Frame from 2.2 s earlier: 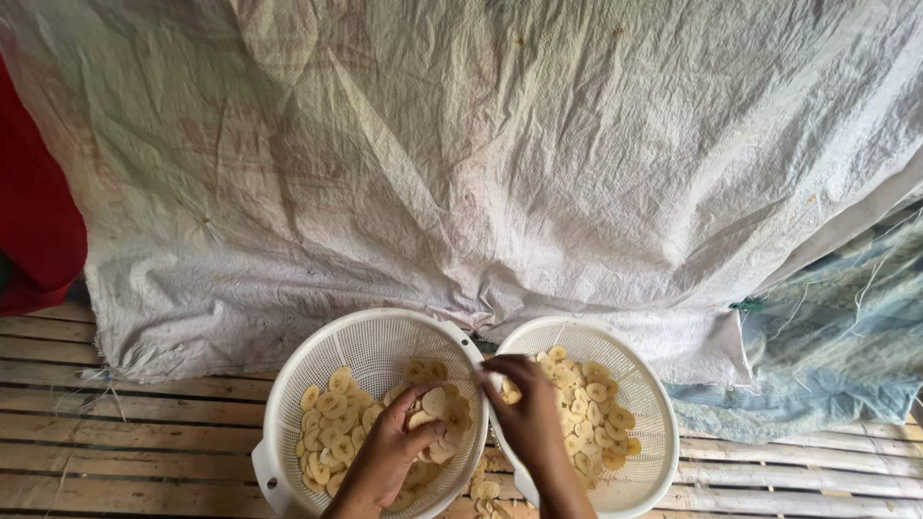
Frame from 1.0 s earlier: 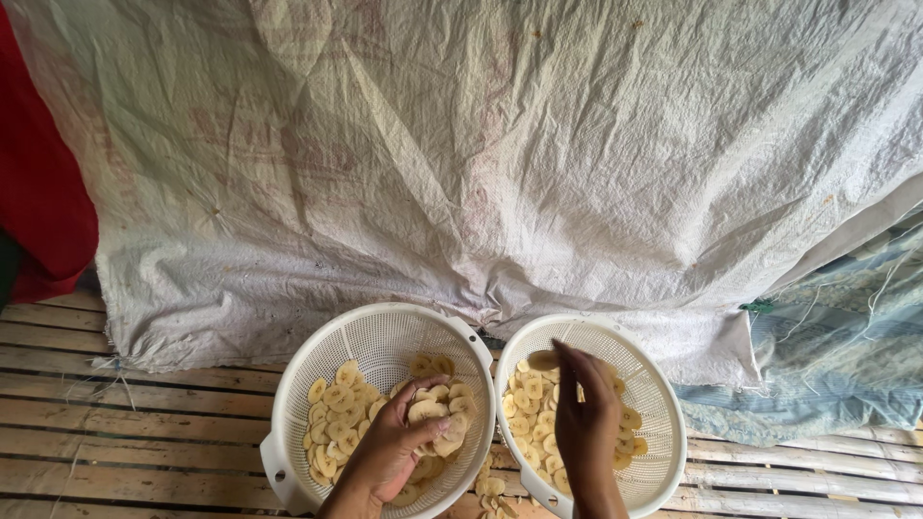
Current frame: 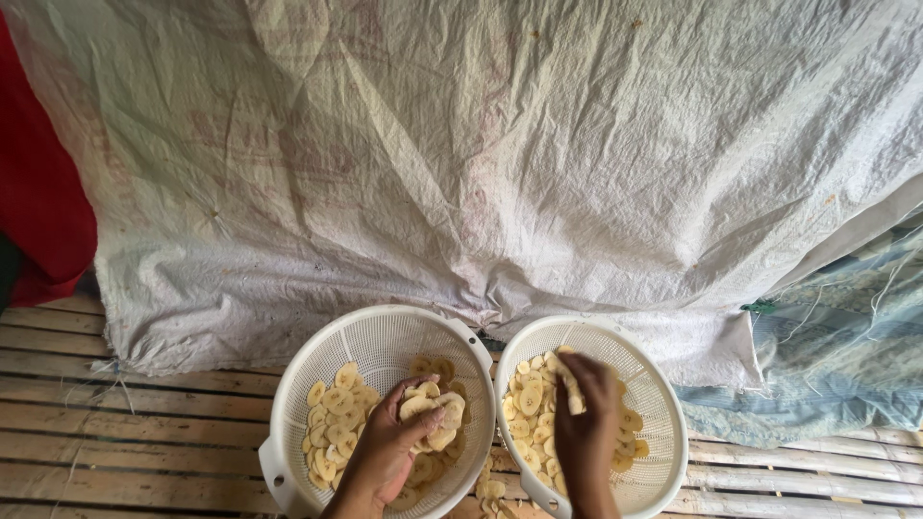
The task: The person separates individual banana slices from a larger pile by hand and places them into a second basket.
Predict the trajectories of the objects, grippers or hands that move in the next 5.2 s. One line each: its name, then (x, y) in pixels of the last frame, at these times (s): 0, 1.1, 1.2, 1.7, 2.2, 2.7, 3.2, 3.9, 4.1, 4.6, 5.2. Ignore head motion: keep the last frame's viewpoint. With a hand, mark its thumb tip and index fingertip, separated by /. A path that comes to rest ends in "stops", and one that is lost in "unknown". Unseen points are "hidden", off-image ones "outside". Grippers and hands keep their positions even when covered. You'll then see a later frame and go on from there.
handful of banana slices: (433, 414) (433, 420) (436, 416) (437, 417) (438, 424) (439, 417) (431, 414) (451, 410) (449, 413) (463, 413) (457, 404)
left hand: (437, 411)/(433, 382) (444, 419)/(442, 387) (447, 420)/(448, 387) (449, 416)/(449, 387) (444, 415)/(448, 395) (444, 413)/(444, 391) (435, 410)/(435, 389) (424, 374)/(458, 379) (425, 373)/(464, 376) (444, 410)/(469, 375) (459, 402)/(460, 371)
right hand: (551, 375)/(552, 355) (503, 409)/(499, 385) (475, 419)/(470, 393) (493, 398)/(486, 392) (482, 402)/(476, 395) (545, 377)/(542, 356) (577, 360)/(573, 345) (553, 357)/(549, 349) (455, 420)/(452, 391) (561, 363)/(559, 343) (476, 417)/(483, 392)

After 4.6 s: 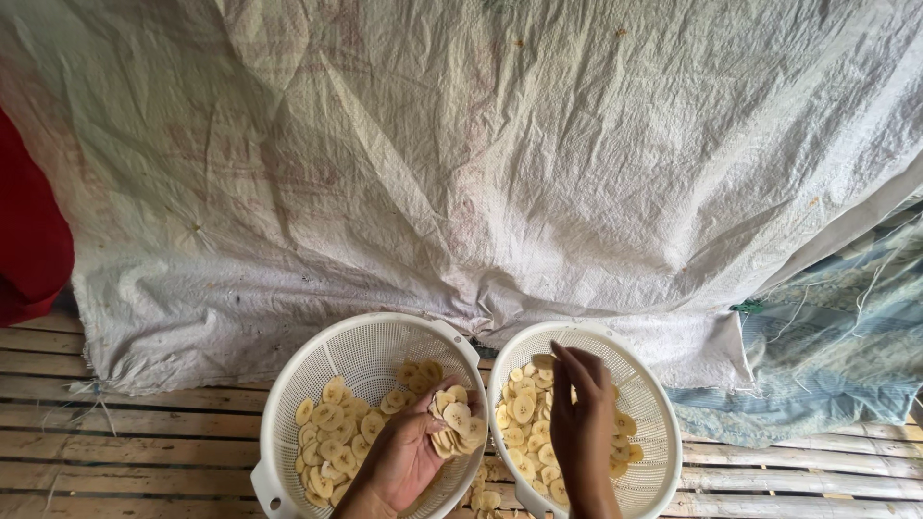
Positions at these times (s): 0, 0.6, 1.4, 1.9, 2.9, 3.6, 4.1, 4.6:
handful of banana slices: (456, 422) (449, 413) (444, 412) (446, 406) (455, 413) (453, 424) stops
left hand: (437, 420)/(461, 383) (452, 411)/(452, 379) (439, 400)/(442, 377) (455, 414)/(444, 376) (469, 434)/(460, 383) (476, 443)/(469, 393) (473, 442)/(474, 400) (476, 439)/(474, 402)
right hand: (554, 368)/(551, 348) (469, 426)/(475, 400) (474, 436)/(468, 414) (577, 388)/(571, 372) (492, 404)/(496, 380) (470, 422)/(466, 385) (553, 374)/(551, 360) (526, 387)/(519, 371)

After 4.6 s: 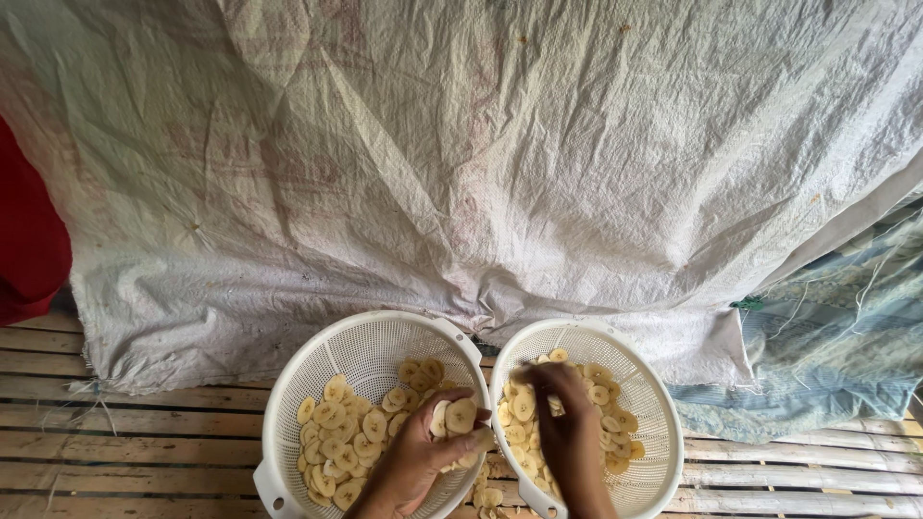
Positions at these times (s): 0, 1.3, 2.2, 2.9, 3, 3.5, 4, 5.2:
left hand: (478, 438)/(476, 401) (456, 433)/(469, 392) (461, 414)/(458, 385) (456, 411)/(452, 384) (456, 409)/(453, 382) (438, 398)/(449, 387) (459, 440)/(461, 378) (459, 413)/(463, 411)
right hand: (529, 386)/(521, 370) (478, 421)/(469, 400) (530, 392)/(530, 370) (579, 371)/(569, 362) (597, 370)/(594, 357) (511, 402)/(509, 375) (477, 448)/(464, 422) (549, 391)/(544, 373)

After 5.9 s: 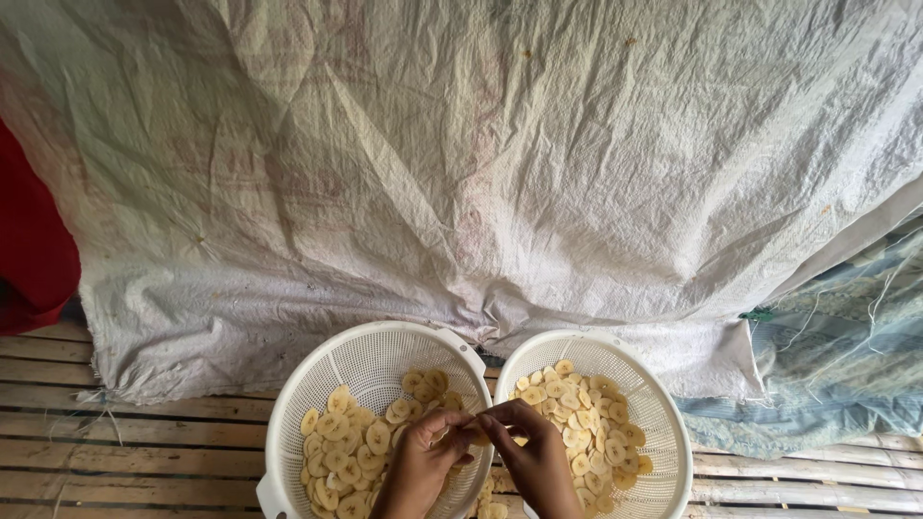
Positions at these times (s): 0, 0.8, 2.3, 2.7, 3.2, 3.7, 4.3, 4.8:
left hand: (471, 434)/(478, 424) (457, 418)/(468, 421) (461, 437)/(464, 391) (456, 430)/(458, 394) (457, 428)/(453, 393) (462, 429)/(464, 396) (463, 430)/(464, 399) (457, 427)/(455, 399)
right hand: (486, 422)/(483, 418) (512, 426)/(506, 402) (471, 432)/(466, 409) (567, 391)/(566, 368) (511, 426)/(511, 409) (480, 427)/(479, 413) (492, 408)/(483, 410) (480, 422)/(481, 392)

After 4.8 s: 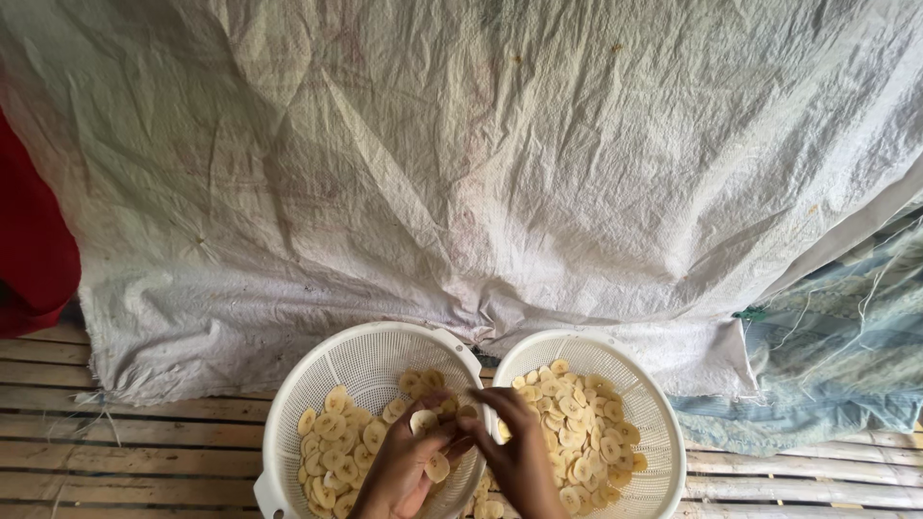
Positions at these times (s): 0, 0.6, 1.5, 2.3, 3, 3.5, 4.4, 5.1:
handful of banana slices: (436, 435) (434, 445) (452, 445) hidden hidden hidden hidden hidden
handful of banana slices: hidden hidden hidden hidden (451, 439) (446, 404) (426, 413) (441, 423)
left hand: (449, 425)/(448, 399) (420, 410)/(444, 395) (425, 396)/(466, 383) (447, 358)/(447, 343) (459, 473)/(460, 408) (453, 397)/(458, 383) (417, 409)/(419, 393) (431, 417)/(435, 400)
right hand: (472, 421)/(473, 391) (487, 428)/(492, 399) (488, 417)/(485, 406) (551, 384)/(546, 374) (555, 373)/(550, 364) (518, 392)/(511, 381) (495, 428)/(491, 419) (525, 394)/(522, 389)

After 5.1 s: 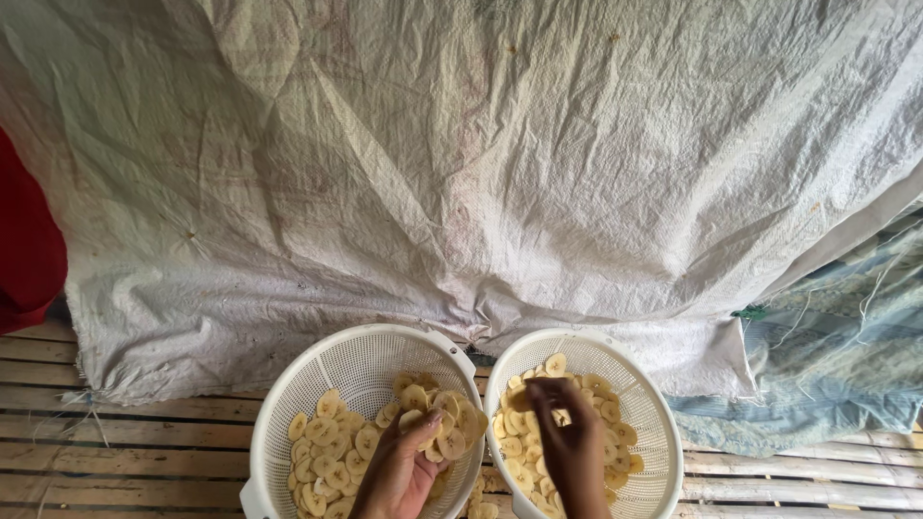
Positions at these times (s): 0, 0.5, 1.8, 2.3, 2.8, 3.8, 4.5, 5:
handful of banana slices: (443, 422) (435, 415) (446, 425) (440, 412) (437, 412) (448, 414) (468, 374) (463, 380)
left hand: (433, 416)/(437, 399) (418, 408)/(438, 399) (426, 420)/(437, 406) (418, 412)/(436, 398) (418, 410)/(438, 397) (427, 407)/(444, 389) (449, 367)/(465, 351) (464, 375)/(478, 359)
right hand: (529, 394)/(526, 389) (447, 442)/(447, 411) (556, 383)/(555, 366) (459, 440)/(462, 428) (462, 433)/(469, 400) (517, 403)/(521, 391) (515, 356)/(511, 344) (482, 390)/(476, 362)

